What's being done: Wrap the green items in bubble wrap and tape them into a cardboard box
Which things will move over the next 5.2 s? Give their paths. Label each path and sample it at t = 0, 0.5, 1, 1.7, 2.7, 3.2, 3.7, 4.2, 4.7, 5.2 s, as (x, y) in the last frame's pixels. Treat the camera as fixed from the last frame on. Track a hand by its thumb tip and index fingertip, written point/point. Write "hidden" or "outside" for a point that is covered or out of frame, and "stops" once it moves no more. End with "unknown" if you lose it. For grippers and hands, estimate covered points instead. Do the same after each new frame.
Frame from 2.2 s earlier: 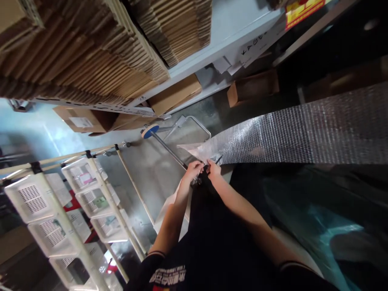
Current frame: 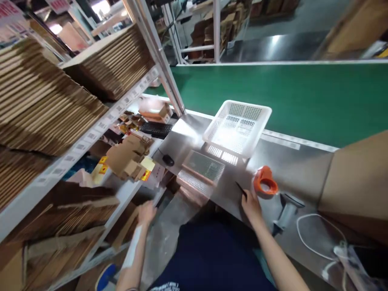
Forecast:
bubble wrap sheet: (170, 225) (199, 189) (197, 177) (195, 176) (185, 177) (198, 162) (190, 175) (191, 172) (192, 171) (191, 174)
flat green boxed item: (203, 167) (199, 165) (206, 153) (199, 172) (193, 170) (208, 151) (195, 173) (200, 167) (203, 162) (197, 171)
left hand: (157, 208)/(157, 205) (200, 193)/(199, 181) (200, 180)/(201, 171) (197, 190)/(199, 181) (188, 180)/(188, 180) (195, 187)/(196, 178) (181, 178)/(186, 180) (190, 179)/(190, 173) (191, 192)/(195, 181) (182, 193)/(187, 184)
right hand: (244, 195)/(240, 190) (204, 176)/(209, 160) (206, 163)/(207, 146) (195, 186)/(189, 179) (192, 180)/(198, 168) (203, 161)/(209, 144) (188, 189)/(182, 185) (197, 176)/(203, 158) (195, 173)/(197, 161) (186, 190)/(183, 183)

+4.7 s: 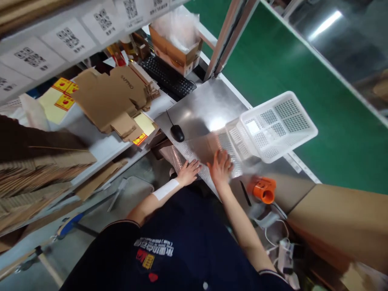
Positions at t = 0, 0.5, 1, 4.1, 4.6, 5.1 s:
bubble wrap sheet: (205, 158) (202, 160) (199, 158) (207, 158) (208, 160) (222, 154)
flat green boxed item: (222, 154) (208, 158) (207, 153) (218, 155) (218, 153) (220, 151)
left hand: (196, 177)/(202, 167) (186, 175)/(191, 166) (189, 175)/(194, 165) (195, 176)/(192, 176) (192, 167)/(189, 170) (219, 147)/(215, 152)
right hand: (211, 163)/(218, 151) (194, 177)/(190, 167) (203, 164)/(219, 144) (205, 169)/(208, 158) (200, 185)/(197, 184) (230, 168)/(228, 169)

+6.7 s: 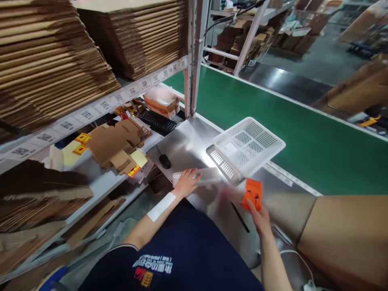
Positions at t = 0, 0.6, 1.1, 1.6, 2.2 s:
bubble wrap sheet: (199, 176) (189, 178) (195, 177) (192, 174) (199, 175)
orange tape dispenser: hidden (211, 180) hidden hidden (187, 179)
left hand: (195, 185)/(201, 174) (202, 183)/(203, 166) (203, 183)/(209, 171) (209, 181)/(211, 169) (181, 186)/(182, 168)

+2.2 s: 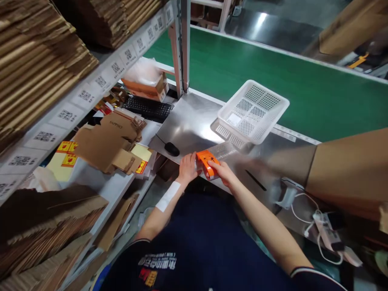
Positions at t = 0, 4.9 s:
bubble wrap sheet: (213, 155) (236, 137)
orange tape dispenser: (207, 162) (287, 169)
left hand: (198, 169)/(194, 152) (222, 147)/(217, 142)
right hand: (204, 158)/(205, 167) (242, 169)/(248, 150)

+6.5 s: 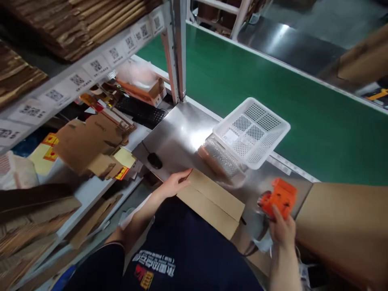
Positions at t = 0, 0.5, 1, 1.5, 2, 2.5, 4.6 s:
orange tape dispenser: (279, 200) (216, 207) (217, 208) (217, 203) (215, 204) (211, 204) (227, 212)
small brown cardboard box: (210, 203) (206, 196) (206, 201) (206, 201) (213, 204) (220, 212) (215, 207)
left hand: (193, 182)/(195, 171) (195, 176)/(196, 169) (203, 188)/(198, 197) (176, 161)/(174, 166) (185, 173)/(188, 167) (192, 197)/(198, 177) (193, 213)/(200, 205)
right hand: (271, 201)/(266, 202) (213, 216)/(223, 223) (216, 220)/(224, 226) (214, 212)/(227, 222) (211, 208)/(226, 218) (209, 209)/(214, 214) (225, 218)/(235, 222)

